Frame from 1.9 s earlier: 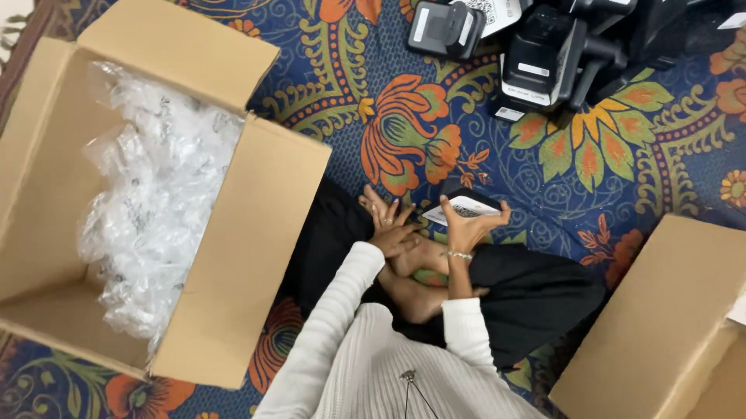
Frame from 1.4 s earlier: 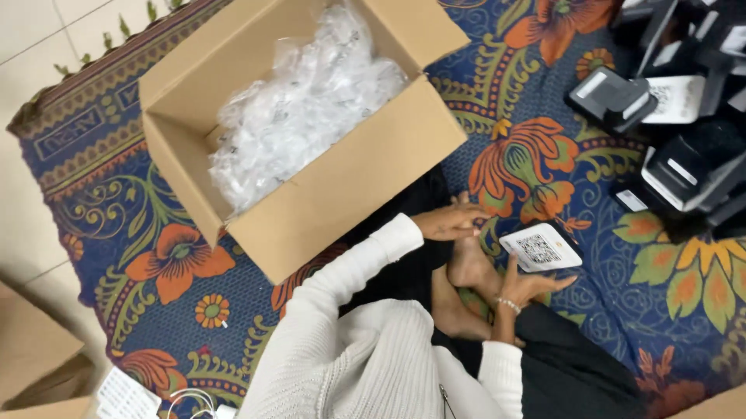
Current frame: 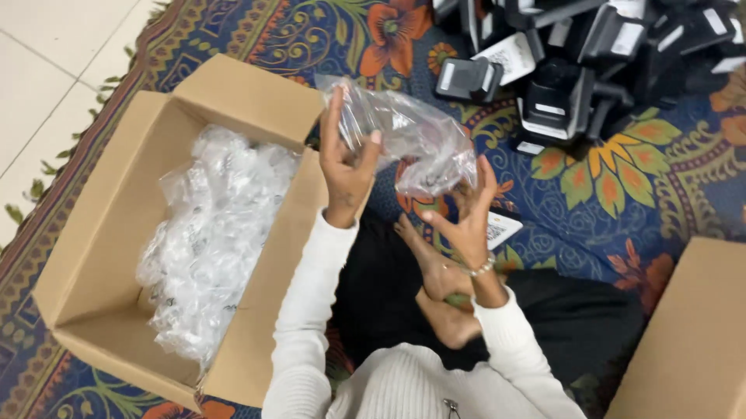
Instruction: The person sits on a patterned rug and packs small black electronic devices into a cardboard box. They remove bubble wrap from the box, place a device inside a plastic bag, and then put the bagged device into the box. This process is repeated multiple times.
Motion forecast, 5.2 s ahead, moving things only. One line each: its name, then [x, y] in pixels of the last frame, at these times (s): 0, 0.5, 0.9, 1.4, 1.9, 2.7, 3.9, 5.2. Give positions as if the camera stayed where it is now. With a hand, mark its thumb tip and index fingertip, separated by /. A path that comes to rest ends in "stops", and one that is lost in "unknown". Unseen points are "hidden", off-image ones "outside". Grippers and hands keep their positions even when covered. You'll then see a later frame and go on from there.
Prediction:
clear plastic bag: [402, 134] [479, 238] [502, 281] [500, 274] [479, 238] [472, 241] [500, 245] [506, 273]
left hand: [369, 135]/[330, 90] [374, 190]/[371, 167] [508, 226]/[512, 216] [493, 219]/[493, 218] [470, 192]/[463, 189] [451, 207]/[443, 205] [494, 206]/[492, 205] [438, 215]/[434, 211]
right hand: [427, 211]/[470, 166] [534, 227]/[536, 219] [516, 247]/[518, 241] [512, 250]/[515, 244] [539, 259]/[543, 249] [516, 256]/[521, 250] [539, 206]/[547, 189] [582, 272]/[589, 269]

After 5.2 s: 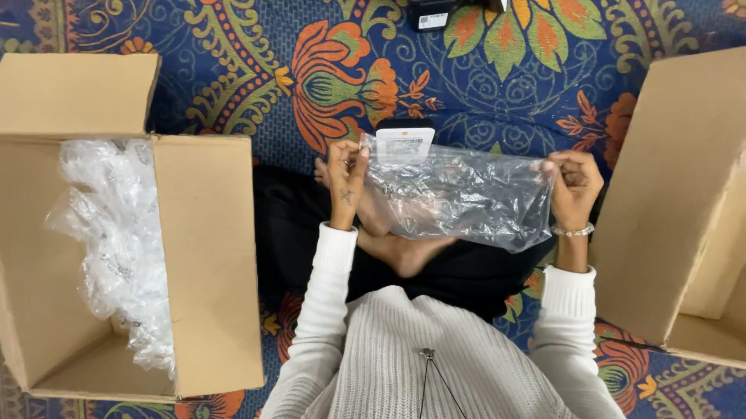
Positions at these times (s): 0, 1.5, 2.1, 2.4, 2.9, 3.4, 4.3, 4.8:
clear plastic bag: [457, 196] [527, 185] [507, 196] [506, 205] [499, 206] [499, 206] [283, 94] outside
left hand: [364, 154]/[359, 151] [423, 216]/[438, 225] [408, 215]/[408, 217] [414, 235]/[414, 226] [416, 197]/[414, 197] [414, 197]/[413, 195] [241, 147]/[198, 109] [311, 73]/[276, 38]
right hand: [545, 164]/[552, 160] [585, 222]/[586, 225] [568, 239]/[569, 234] [555, 231]/[563, 224] [541, 224]/[551, 209] [550, 204]/[551, 211] [430, 104]/[430, 103] [347, 70]/[354, 48]

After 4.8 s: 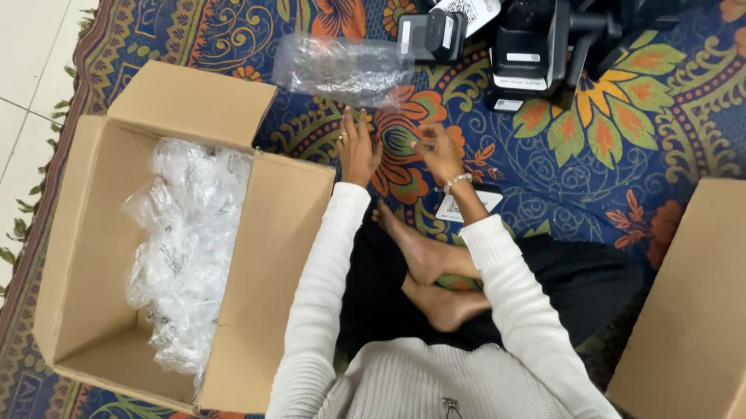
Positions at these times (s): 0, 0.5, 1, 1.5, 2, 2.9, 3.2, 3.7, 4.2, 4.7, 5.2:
black QR-code device with white face: [464, 204] [464, 204] [472, 225] [493, 233] [487, 247] [468, 234] [476, 241] [467, 228] [497, 229] [488, 220] [492, 229]
clear plastic bag: [344, 70] [328, 86] [355, 88] [445, 181] [440, 202] [484, 263] [488, 265] [480, 247] [501, 222] [489, 220] [492, 232]
left hand: [379, 140]/[359, 107] [395, 83]/[388, 51] [385, 99]/[383, 81] [441, 214]/[469, 173] [460, 273]/[483, 235] [496, 312]/[515, 300] [499, 326]/[507, 307] [480, 288]/[467, 260] [453, 222]/[458, 198] [454, 203]/[446, 199] [445, 221]/[477, 188]
right hand: [413, 144]/[422, 129] [439, 186]/[451, 167] [493, 219]/[499, 213] [511, 245]/[505, 223] [504, 266]/[512, 249] [482, 253]/[485, 239] [505, 285]/[510, 254] [538, 243]/[530, 229] [534, 225]/[537, 206] [525, 212]/[536, 213] [520, 228]/[511, 200]

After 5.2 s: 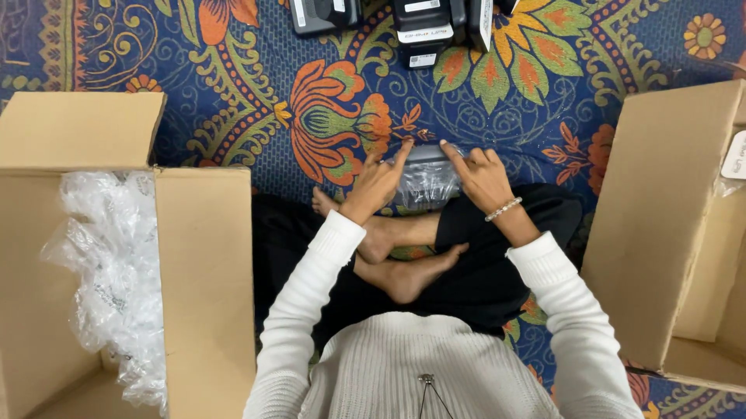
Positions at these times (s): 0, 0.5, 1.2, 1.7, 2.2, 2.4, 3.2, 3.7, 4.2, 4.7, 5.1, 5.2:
black QR-code device with white face: [428, 177] [411, 169] [412, 169] outside outside outside outside hidden hidden hidden hidden hidden
clear plastic bag: [428, 180] [408, 170] [412, 169] outside outside outside outside hidden hidden hidden hidden hidden
black QR-code device with white face: [325, 14] [325, 14] [325, 14] [325, 14] [325, 14] [325, 14] [325, 14] outside [337, 40] [384, 127] [368, 156] [368, 156]
left hand: [388, 180]/[408, 138] [424, 230]/[432, 208] [395, 166]/[381, 147] [497, 247]/[499, 210] [499, 252]/[494, 212] [499, 252]/[492, 213] [459, 239]/[454, 199] [437, 228]/[419, 196] [432, 224]/[416, 196] [415, 214]/[406, 189] [207, 258]/[198, 245] [170, 258]/[158, 250]
right hand: [462, 170]/[445, 143] [410, 184]/[412, 139] [418, 167]/[426, 149] outside outside outside [613, 50]/[654, 23] [352, 17]/outside [356, 28]/outside [406, 118]/[388, 109] [413, 98]/[419, 87] [371, 133]/[375, 123]

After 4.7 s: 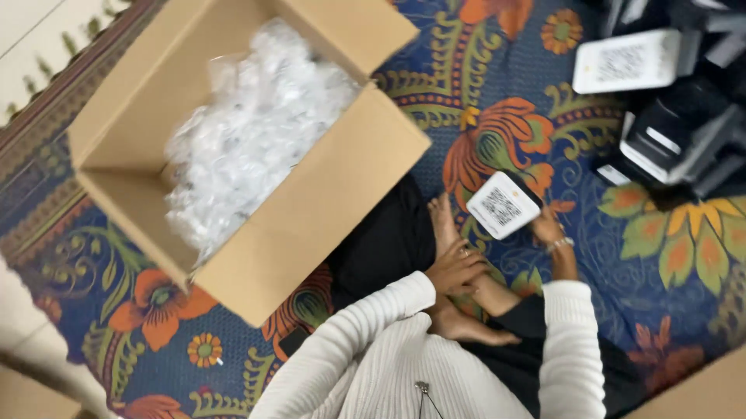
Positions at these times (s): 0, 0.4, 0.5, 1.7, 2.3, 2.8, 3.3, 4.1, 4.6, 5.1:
black QR-code device with white face: [505, 204] [509, 224] stops
clear plastic bag: hidden hidden hidden [207, 82] [324, 130] [480, 228] [565, 263] [532, 253] [492, 242] [500, 244]
left hand: [476, 292]/[486, 268] [320, 184]/[325, 169] [290, 154]/[289, 141] [185, 89]/[181, 88] [253, 95]/[261, 94] [413, 173]/[424, 166] [505, 240]/[512, 221] [484, 185]/[485, 183] [469, 165]/[467, 162] [473, 177]/[469, 171]
right hand: [529, 214]/[521, 194] [582, 222]/[595, 220] [530, 217]/[542, 214] [317, 183]/[319, 166] [364, 172]/[364, 139] [517, 207]/[544, 197] [576, 258]/[596, 263] [565, 269]/[584, 273] [521, 309]/[540, 306] [515, 286]/[548, 276]

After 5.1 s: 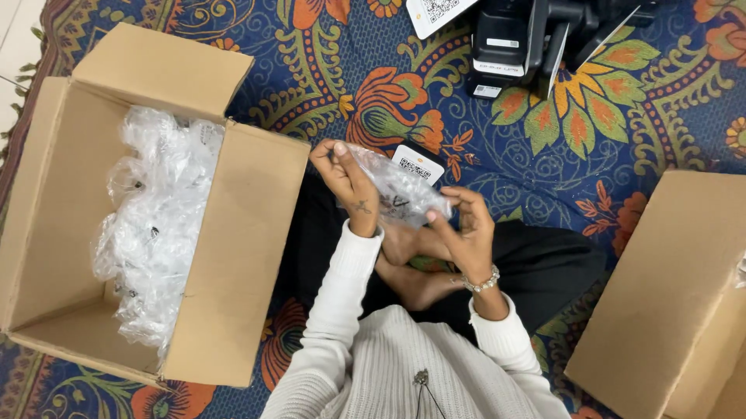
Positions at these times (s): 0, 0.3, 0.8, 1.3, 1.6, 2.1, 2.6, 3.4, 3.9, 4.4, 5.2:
clear plastic bag: [396, 190] [393, 203] [395, 194] [399, 195] [429, 180] [408, 203] [414, 217] [481, 231] [532, 213] [543, 224] [547, 236]
left hand: [338, 149]/[335, 145] [321, 170]/[316, 169] [333, 181]/[326, 181] [342, 179]/[333, 178] [356, 189]/[352, 184] [439, 195]/[439, 178] [364, 181]/[367, 184] [398, 167]/[394, 165] [461, 176]/[469, 160] [441, 214]/[441, 205] [456, 227]/[454, 223]
right hand: [433, 216]/[449, 191] [434, 228]/[437, 191] [451, 223]/[451, 196] [461, 221]/[458, 203] [507, 203]/[510, 183] [454, 213]/[466, 189] [462, 194]/[484, 163] [577, 236]/[592, 242] [598, 242]/[606, 242] [565, 270]/[581, 260] [581, 287]/[583, 285]

